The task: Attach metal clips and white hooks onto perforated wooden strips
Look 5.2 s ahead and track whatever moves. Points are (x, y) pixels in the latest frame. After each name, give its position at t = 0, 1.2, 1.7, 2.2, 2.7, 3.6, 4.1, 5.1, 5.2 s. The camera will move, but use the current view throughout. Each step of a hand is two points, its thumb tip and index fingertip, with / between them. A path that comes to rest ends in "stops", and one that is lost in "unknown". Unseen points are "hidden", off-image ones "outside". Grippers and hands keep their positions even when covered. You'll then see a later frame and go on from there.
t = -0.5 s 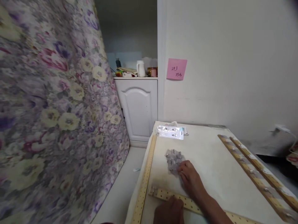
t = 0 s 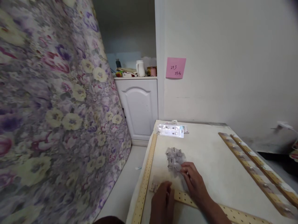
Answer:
small metal clip with clear plastic backing: (180, 171) (182, 177) (176, 181) (177, 183) (177, 182) (170, 194) (169, 191) stops
left hand: (172, 190)/(174, 186) (179, 182)/(178, 176) (176, 182)/(176, 179) (179, 187)/(181, 189) (178, 186)/(175, 189) (166, 211)/(165, 205) (166, 202)/(169, 205) (168, 200)/(171, 203) (168, 200)/(171, 203)
right hand: (184, 172)/(181, 174) (186, 172)/(186, 175) (179, 184)/(181, 184) (179, 182)/(183, 184) (181, 181)/(181, 179) (169, 184)/(169, 188) (169, 182)/(167, 184) (174, 185)/(170, 184) (174, 185)/(170, 184)

